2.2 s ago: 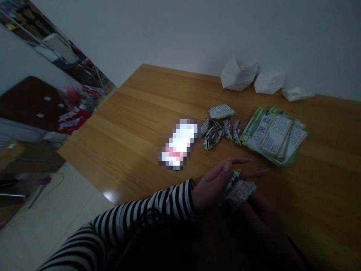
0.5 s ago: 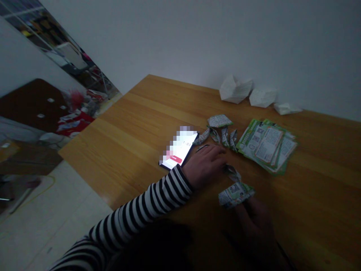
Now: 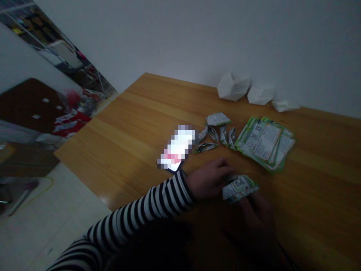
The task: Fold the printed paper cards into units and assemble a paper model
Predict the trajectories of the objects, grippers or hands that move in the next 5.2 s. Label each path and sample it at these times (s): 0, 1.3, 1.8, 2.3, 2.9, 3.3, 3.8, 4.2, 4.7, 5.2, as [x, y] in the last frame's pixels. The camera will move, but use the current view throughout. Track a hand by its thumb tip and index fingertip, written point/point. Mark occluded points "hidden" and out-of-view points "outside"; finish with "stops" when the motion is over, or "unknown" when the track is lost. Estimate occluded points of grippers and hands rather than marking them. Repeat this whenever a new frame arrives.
assembled printed paper model: [240, 190] [246, 190] [246, 191] [246, 190] [247, 190] [251, 189] [246, 188] [244, 188] [243, 193] [244, 192]
folded printed paper unit: [234, 178] [240, 176] [237, 175] [238, 173] [241, 175] hidden hidden hidden hidden hidden
folded printed paper unit: [206, 147] [206, 147] [206, 147] [206, 147] [206, 147] [206, 147] [206, 147] [214, 150] [228, 167] [241, 173]
left hand: [233, 185]/[239, 175] [238, 190]/[245, 166] [238, 186]/[240, 163] [235, 178]/[238, 164] [237, 182]/[243, 166] [244, 191]/[253, 173] [207, 144]/[210, 139] [208, 151]/[211, 150] [226, 174]/[229, 165] [235, 178]/[237, 177]
right hand: [239, 193]/[233, 194] [242, 193]/[237, 198] [242, 195]/[237, 198] [242, 195]/[238, 199] [241, 194]/[237, 198] [243, 195]/[237, 197] [242, 192]/[240, 202] [241, 193]/[239, 203] [240, 197]/[235, 203] [240, 196]/[237, 206]

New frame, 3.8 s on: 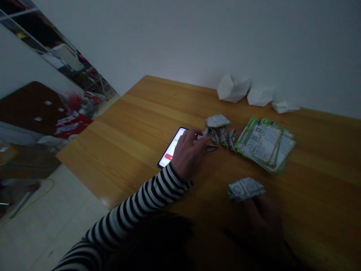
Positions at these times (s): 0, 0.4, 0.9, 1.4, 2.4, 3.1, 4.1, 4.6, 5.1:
folded printed paper unit: [210, 148] [214, 152] [229, 169] [242, 175] [250, 177] hidden hidden hidden hidden
folded printed paper unit: [205, 132] [205, 132] [205, 132] [205, 132] [205, 132] [205, 132] [220, 160] [227, 168] [235, 176]
left hand: [207, 145]/[210, 141] [208, 153]/[211, 151] [227, 176]/[229, 167] [236, 180]/[238, 179] [242, 189]/[245, 171] [234, 182]/[243, 169] [218, 169]/[217, 165] [227, 189]/[235, 176] [230, 184]/[241, 168]
right hand: [243, 194]/[241, 205] [242, 195]/[240, 205] [241, 200]/[236, 205] [240, 199]/[238, 208] [246, 195]/[242, 202] [246, 192]/[242, 196] [245, 192]/[240, 200] [241, 193]/[238, 198] [246, 191]/[239, 187]

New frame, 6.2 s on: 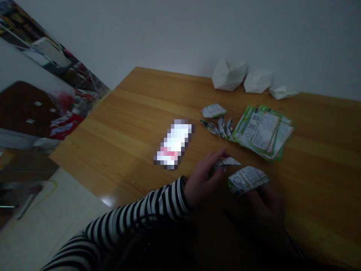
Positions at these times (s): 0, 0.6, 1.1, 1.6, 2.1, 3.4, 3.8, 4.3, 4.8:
assembled printed paper model: [248, 180] [242, 182] [243, 182] [243, 182] [244, 182] [240, 179] [240, 179] stops
folded printed paper unit: [228, 162] [231, 164] [233, 166] [237, 171] [239, 170] hidden hidden hidden hidden
folded printed paper unit: [210, 127] [210, 127] [210, 127] [210, 127] [210, 127] [213, 137] [219, 156] [225, 162] [229, 163]
left hand: [225, 169]/[230, 149] [227, 173]/[232, 151] [229, 178]/[237, 154] [229, 179]/[247, 160] [232, 181]/[246, 162] [215, 141]/[211, 139] [224, 164]/[228, 150] [224, 155]/[233, 160] [227, 163]/[236, 155]
right hand: [245, 185]/[238, 183] [237, 189]/[232, 196] [237, 191]/[235, 203] [236, 189]/[234, 200] [236, 189]/[232, 194] [240, 185]/[238, 194] [239, 184]/[234, 192] [238, 188]/[234, 195] [238, 187]/[233, 192]

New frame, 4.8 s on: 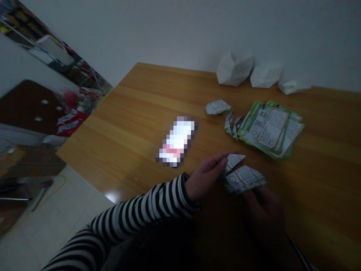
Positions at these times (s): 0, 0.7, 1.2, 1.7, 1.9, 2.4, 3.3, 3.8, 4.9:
assembled printed paper model: [245, 181] [245, 180] [254, 182] [248, 179] [247, 179] [245, 179] [249, 178] stops
folded printed paper unit: [229, 122] [229, 122] [229, 122] [228, 119] [227, 127] [225, 147] [241, 158] [244, 164] [239, 160]
left hand: [231, 162]/[241, 153] [234, 165]/[244, 155] [246, 182]/[256, 164] [233, 119]/[223, 121] [228, 127]/[225, 126] [218, 161]/[224, 139] [227, 167]/[235, 155] [238, 174]/[243, 171] [234, 174]/[236, 165]

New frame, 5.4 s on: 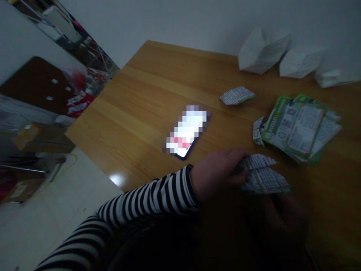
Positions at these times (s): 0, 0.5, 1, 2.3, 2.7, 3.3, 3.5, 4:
assembled printed paper model: [266, 181] [269, 180] [264, 183] [284, 191] [297, 187] [285, 183] [279, 178] [268, 179]
folded printed paper unit: [259, 161] [262, 165] [254, 162] [237, 158] hidden hidden hidden hidden
left hand: [248, 174]/[249, 160] [251, 179]/[253, 165] [251, 177]/[253, 167] [270, 196]/[281, 178] [253, 171]/[240, 142] [246, 155]/[244, 167] [248, 158]/[249, 167] [249, 160]/[251, 169]
right hand: [259, 189]/[252, 186] [257, 189]/[253, 190] [257, 188]/[249, 184] [268, 188]/[257, 173] [312, 179]/[287, 167] [290, 177]/[282, 157] [272, 179]/[265, 159] [265, 181]/[257, 168]

